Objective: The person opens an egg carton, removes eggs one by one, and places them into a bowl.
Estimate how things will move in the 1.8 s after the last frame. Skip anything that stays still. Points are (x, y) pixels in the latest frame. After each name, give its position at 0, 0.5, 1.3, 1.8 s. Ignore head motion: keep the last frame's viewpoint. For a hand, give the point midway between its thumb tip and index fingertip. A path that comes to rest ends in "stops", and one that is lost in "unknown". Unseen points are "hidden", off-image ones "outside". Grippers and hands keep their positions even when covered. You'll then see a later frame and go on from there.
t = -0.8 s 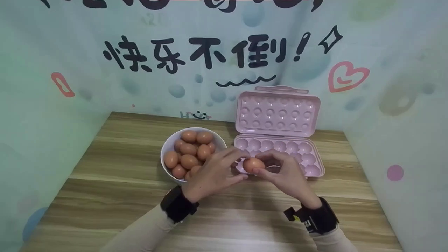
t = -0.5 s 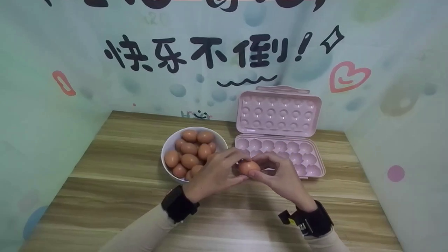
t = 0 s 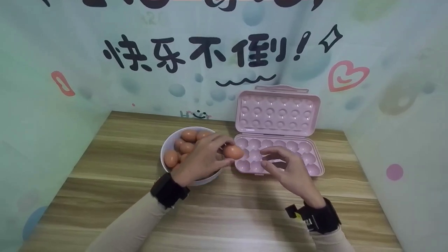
brown egg: (233, 152) (216, 141) (216, 145) (215, 145)
left hand: (233, 147) (216, 135) (216, 140) unknown
right hand: (260, 153) (268, 150) (270, 150) unknown

